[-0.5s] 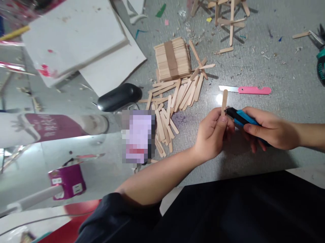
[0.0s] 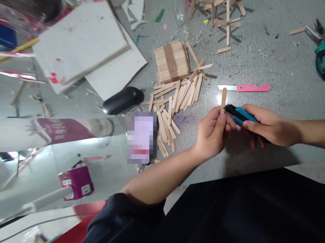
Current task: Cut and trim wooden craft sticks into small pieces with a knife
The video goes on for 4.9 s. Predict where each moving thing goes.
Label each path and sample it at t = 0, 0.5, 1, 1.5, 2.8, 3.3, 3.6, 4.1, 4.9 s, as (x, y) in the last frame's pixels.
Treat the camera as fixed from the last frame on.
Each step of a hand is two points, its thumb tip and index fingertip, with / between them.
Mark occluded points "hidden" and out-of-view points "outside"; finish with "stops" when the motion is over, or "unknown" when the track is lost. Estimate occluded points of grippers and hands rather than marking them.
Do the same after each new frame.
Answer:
wooden craft stick: (223, 105) (225, 104) (227, 104) (225, 102) (233, 108) (227, 111) (229, 112) (230, 112) (226, 112)
blue and black utility knife: (244, 116) (245, 115) (245, 114) (245, 112) (253, 99) (246, 113) (245, 115) (244, 116) (238, 114)
left hand: (230, 110)/(230, 118) (236, 107)/(233, 123) (238, 108)/(230, 124) (233, 106)/(231, 119) (232, 108)/(232, 109) (224, 117)/(219, 112) (222, 119)/(216, 118) (223, 121)/(222, 121) (221, 123)/(223, 128)
right hand: (236, 129)/(242, 127) (237, 125)/(238, 125) (236, 124)/(247, 125) (237, 122)/(244, 123) (242, 109)/(237, 99) (235, 120)/(249, 116) (238, 120)/(251, 116) (235, 123)/(252, 115) (233, 122)/(243, 111)

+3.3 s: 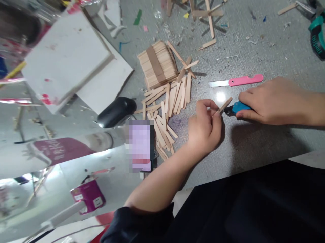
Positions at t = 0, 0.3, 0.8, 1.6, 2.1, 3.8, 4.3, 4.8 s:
wooden craft stick: (222, 108) (224, 109) (226, 108) (222, 109) (219, 97) (215, 99) (215, 109) (212, 107)
blue and black utility knife: (243, 107) (242, 110) (241, 110) (236, 110) (239, 101) (231, 101) (236, 104) (242, 102)
left hand: (221, 115)/(214, 110) (219, 117)/(212, 117) (220, 119)/(218, 119) (218, 122)/(220, 127) (215, 110)/(213, 109) (207, 99)/(206, 109) (205, 100)/(207, 102) (210, 100)/(209, 101)
right hand: (233, 116)/(247, 110) (236, 116)/(249, 110) (233, 119)/(249, 109) (230, 118)/(241, 105) (228, 111)/(235, 92) (255, 103)/(226, 98) (251, 111)/(224, 103) (248, 107)/(235, 102)

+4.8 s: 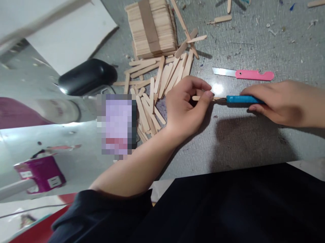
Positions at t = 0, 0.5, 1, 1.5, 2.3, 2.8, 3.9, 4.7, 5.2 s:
wooden craft stick: (211, 99) (219, 97) (220, 94) (214, 90) (217, 91) hidden (224, 110) (223, 112) (224, 119)
blue and black utility knife: (244, 100) (248, 95) (244, 95) (237, 95) (241, 92) (248, 97) (247, 102) (252, 102) (254, 105)
left hand: (210, 90)/(209, 91) (220, 102)/(209, 110) (216, 101)/(207, 112) (212, 99)/(204, 106) (224, 103)/(214, 80) unknown
right hand: (248, 107)/(236, 99) (244, 101)/(257, 85) (237, 98)/(246, 94) (233, 100)/(242, 93) (234, 100)/(241, 87) (242, 105)/(253, 94) (240, 108)/(244, 95) (257, 79)/(263, 84) (245, 115)/(266, 96)

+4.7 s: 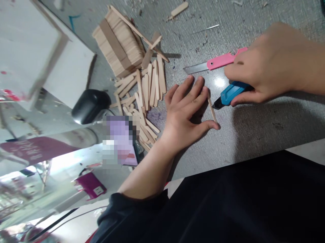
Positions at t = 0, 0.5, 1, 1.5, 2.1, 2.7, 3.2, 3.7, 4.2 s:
wooden craft stick: (212, 108) (216, 114) (219, 110) (224, 108) (222, 103) (225, 107) (217, 106) stops
blue and black utility knife: (234, 91) (238, 94) (241, 93) (242, 68) (223, 61) (218, 94) (234, 97) (233, 106) hidden
left hand: (221, 127)/(211, 85) (215, 130)/(219, 96) (215, 123)/(222, 99) (208, 116)/(218, 109) (242, 154)/(250, 120) (242, 152)/(257, 124) (240, 151)/(253, 121) stops
right hand: (229, 64)/(244, 67) (230, 107)/(249, 80) (235, 109)/(260, 79) (233, 83)/(245, 71) (222, 77)/(223, 59) (225, 111)/(208, 93) (246, 108)/(221, 101) (249, 108)/(223, 105) unknown

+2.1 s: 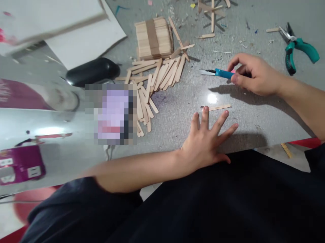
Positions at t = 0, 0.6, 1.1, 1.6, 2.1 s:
blue and black utility knife: (226, 75) (219, 94) (230, 97) (227, 105) hidden
right hand: (224, 84)/(226, 74) (221, 107)/(211, 92) (237, 106)/(220, 98) (239, 107)/(220, 104) unknown

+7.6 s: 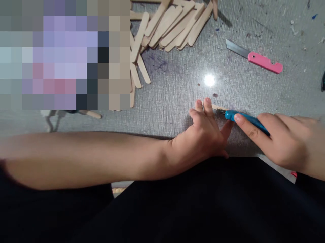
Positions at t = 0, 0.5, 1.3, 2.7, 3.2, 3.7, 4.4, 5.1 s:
wooden craft stick: (218, 108) (217, 109) (218, 108) (219, 105) (219, 118) (218, 123) (219, 125) (224, 120)
blue and black utility knife: (240, 118) (238, 116) (239, 114) (241, 111) (241, 132) (244, 131) (246, 129) (247, 110)
left hand: (221, 143)/(229, 113) (220, 147)/(233, 113) (215, 156)/(228, 114) (221, 145)/(234, 110) (215, 140)/(241, 124) (221, 149)/(227, 125) (223, 152)/(226, 127) (225, 143)/(230, 126)
right hand: (257, 133)/(231, 116) (266, 127)/(235, 114) (274, 126)/(238, 112) (272, 123)/(240, 107) (259, 142)/(234, 126) (262, 143)/(233, 126) (264, 144)/(233, 125) (269, 100)/(258, 101)

